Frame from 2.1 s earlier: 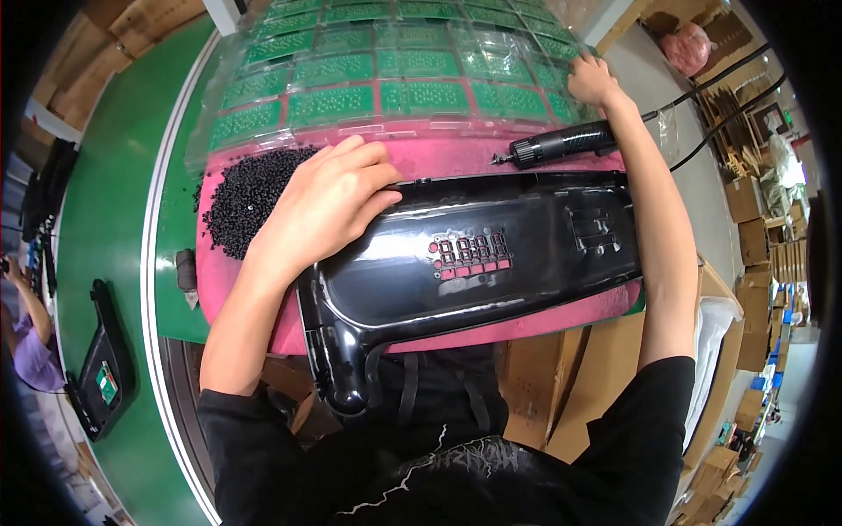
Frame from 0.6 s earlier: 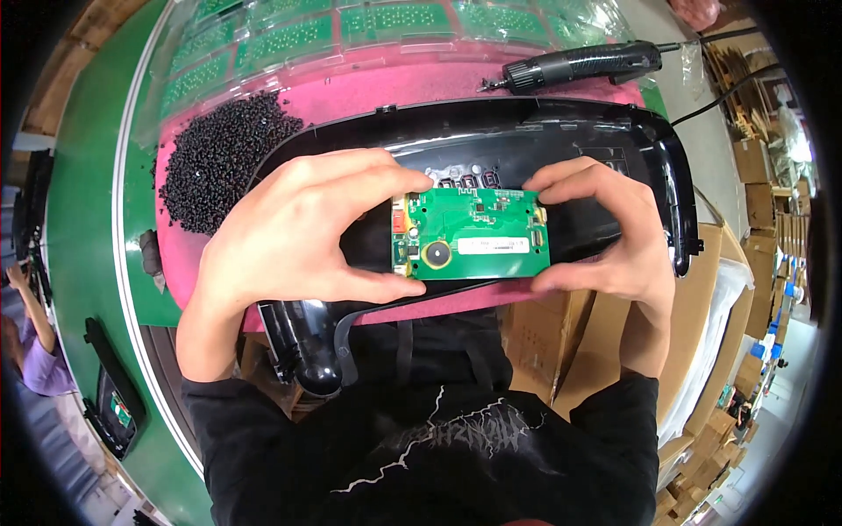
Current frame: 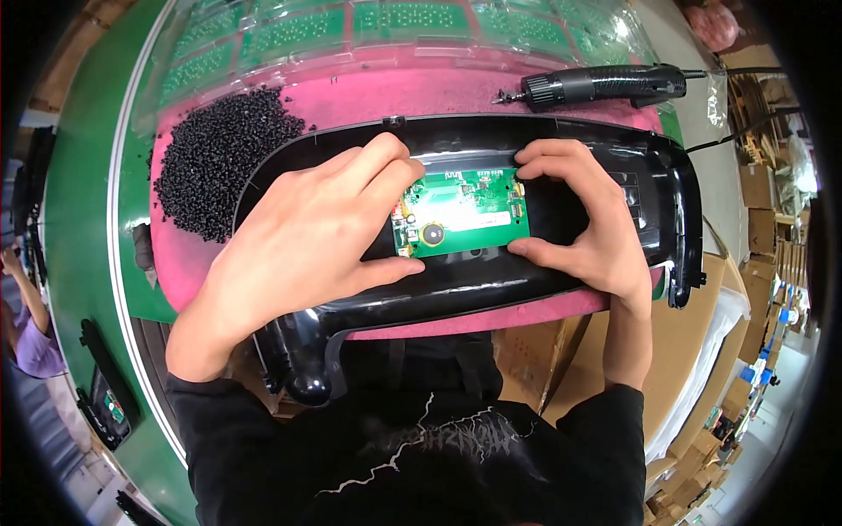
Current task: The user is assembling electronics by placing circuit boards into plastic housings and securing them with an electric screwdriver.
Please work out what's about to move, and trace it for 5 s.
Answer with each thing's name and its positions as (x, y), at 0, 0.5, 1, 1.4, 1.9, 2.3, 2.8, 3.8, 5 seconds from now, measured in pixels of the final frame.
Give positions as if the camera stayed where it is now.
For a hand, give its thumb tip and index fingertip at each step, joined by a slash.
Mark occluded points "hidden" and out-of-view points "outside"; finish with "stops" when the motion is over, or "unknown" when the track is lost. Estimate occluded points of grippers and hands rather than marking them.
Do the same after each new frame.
green circuit board: (462, 212) (465, 206) (474, 204) (421, 180) stops
black electric screwdriver: (600, 85) (600, 85) (600, 85) (606, 75) (611, 26) (568, 100) (598, 151) (574, 91) (559, 85)
small bunch of black screws: hidden hidden hidden hidden hidden (408, 157) (394, 151) (434, 140) (402, 137)
left hand: (394, 260)/(415, 174) (402, 251)/(416, 168) (407, 241)/(407, 160) (297, 124)/(302, 87) (289, 101)/(293, 84) (390, 167)/(390, 140) (383, 164)/(381, 143) (364, 164)/(356, 153) (373, 190)/(363, 173)
right hand: (524, 244)/(529, 176) (525, 237)/(529, 171) (565, 206)/(574, 125) (656, 56)/(668, 41) outside (701, 52)/(639, 15) (786, 213)/(748, 131) (677, 53)/(593, 13) (682, 55)/(599, 15)

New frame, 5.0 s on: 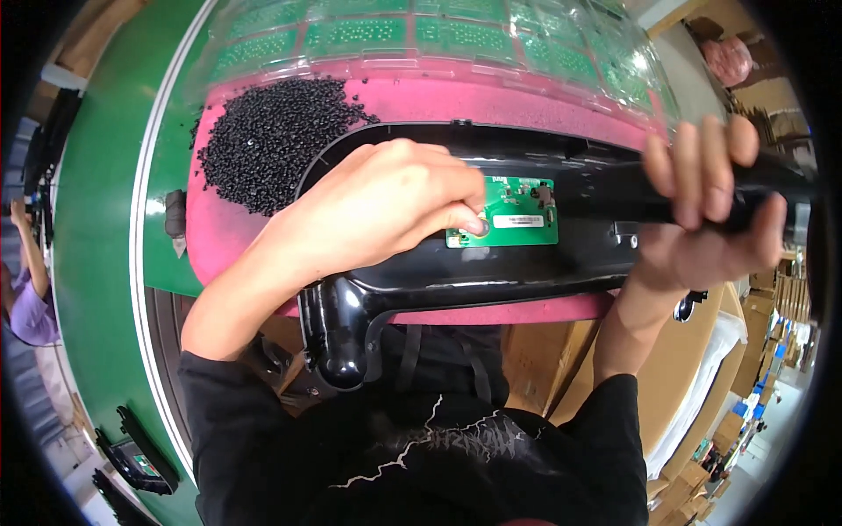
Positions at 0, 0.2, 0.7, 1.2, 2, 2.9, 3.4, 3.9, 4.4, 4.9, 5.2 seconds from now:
black electric screwdriver: (684, 192) (662, 201) (637, 189) (637, 177) (627, 110) (662, 206) (652, 209) (648, 226) (650, 255) (658, 243) (653, 265)
small bunch of black screws: (542, 195) (498, 194) (471, 182) hidden hidden hidden hidden hidden hidden hidden hidden
left hand: (476, 226)/(465, 205) (487, 223)/(475, 190) (456, 162)/(466, 129) (445, 124)/(450, 107) (466, 160)/(479, 125) (486, 209)/(514, 167) (484, 217)/(509, 179) (471, 136)/(471, 131) (494, 162)/(489, 146) (494, 191)/(492, 170) (479, 210)/(480, 184)
right hand: (777, 222)/(735, 155) (790, 243)/(763, 177) (732, 227)/(686, 129) (633, 271)/(601, 108) (547, 146)/(522, 67) (787, 247)/(765, 169) (779, 263)/(763, 190) (731, 271)/(705, 172) (623, 384)/(640, 236) (533, 333)/(568, 235) (536, 392)/(561, 266)

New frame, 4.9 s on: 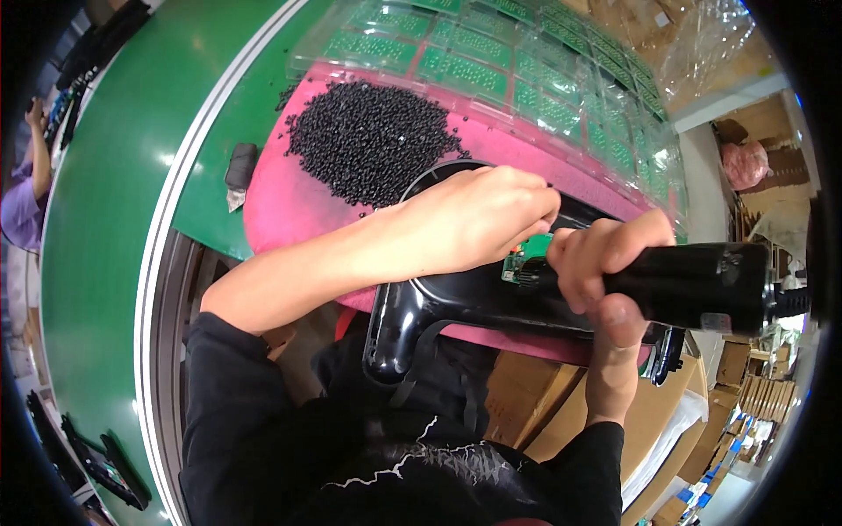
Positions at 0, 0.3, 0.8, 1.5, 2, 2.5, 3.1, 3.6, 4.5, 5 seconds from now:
black plastic housing: (533, 270) (533, 270) (533, 270) (533, 270) (533, 270) (533, 270) (538, 272) (555, 275) (169, 159) (169, 159)
black electric screwdriver: (658, 281) (654, 296) (670, 318) (692, 295) (691, 265) (694, 280) (678, 224) (691, 256) stops
left hand: (540, 234)/(540, 218) (522, 247)/(526, 228) (527, 274)/(530, 253) (523, 250)/(541, 228) (514, 253)/(526, 236) (518, 250)/(528, 233) (501, 196)/(515, 168) (501, 210)/(483, 196) (79, 280)/(90, 253) (139, 150)/(140, 130)
right hand: (591, 315)/(619, 253) (608, 339)/(612, 272) (717, 382)/(729, 306) (761, 344)/(755, 263) (722, 307)/(688, 237) (690, 363)/(673, 302) (721, 199)/(701, 178) (704, 219)/(765, 226) (621, 420)/(630, 417) (706, 517)/(709, 513)

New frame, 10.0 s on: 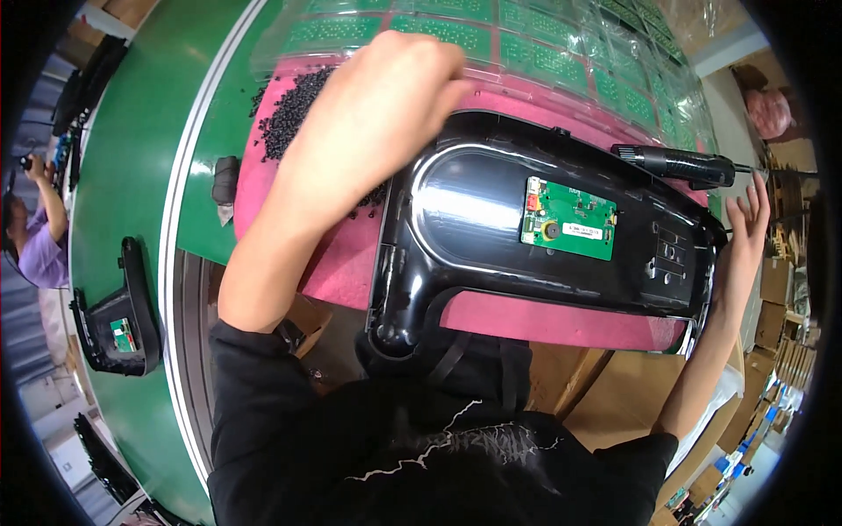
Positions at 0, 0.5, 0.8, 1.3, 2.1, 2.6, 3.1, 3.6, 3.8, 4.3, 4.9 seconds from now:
black electric screwdriver: (675, 164) (676, 113) (694, 140) (690, 196) (668, 196) (660, 182) (688, 172) (666, 145) (660, 144) (649, 121) (644, 115)
small bunch of black screws: hidden hidden hidden (552, 169) (535, 156) (523, 140) (586, 154) (570, 154) (564, 156) hidden hidden
left hand: (464, 97)/(454, 80) (402, 102)/(408, 88) (489, 100)/(495, 84) (519, 142)/(541, 120) (510, 163)/(528, 117) (499, 163)/(519, 128) (499, 104)/(508, 101) (498, 182)/(501, 170) (489, 178)/(492, 167) (486, 173)/(493, 165) (483, 174)/(485, 168)
right hand: (734, 196)/(750, 172) (695, 82)/(690, 72) (775, 141)/(753, 111) (800, 236)/(778, 172) (789, 249)/(772, 184) (781, 231)/(760, 162) (786, 215)/(753, 115) (726, 132)/(681, 72) (722, 128)/(675, 66) (688, 94)/(641, 63) (661, 75)/(613, 65)

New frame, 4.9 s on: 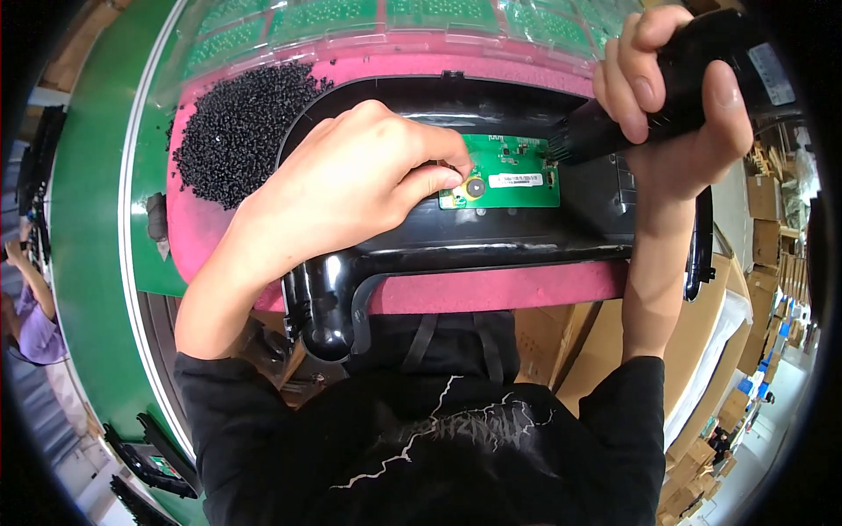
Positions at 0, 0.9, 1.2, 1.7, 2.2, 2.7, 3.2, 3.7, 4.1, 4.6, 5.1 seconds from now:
black electric screwdriver: (671, 95) (640, 171) (633, 153) (567, 133) (457, 40) (637, 161) (654, 178) (640, 199) (589, 198) (508, 239) (570, 264)
small bunch of black screws: hidden (475, 166) hidden hidden hidden (452, 167) (472, 169) (471, 207) hidden hidden hidden
left hand: (446, 180)/(447, 167) (463, 187)/(458, 166) (447, 134)/(450, 128) (389, 93)/(371, 115) (397, 137)/(390, 123) (442, 182)/(438, 153) (437, 160)/(447, 148) (422, 133)/(420, 121) (423, 102)/(389, 117) (423, 150)/(415, 135) (427, 162)/(427, 139)
right hand: (721, 67)/(624, 18) (805, 238)/(779, 154) (803, 235)/(769, 129) (701, 156)/(604, 36) (409, 54)/(398, 26) unknown

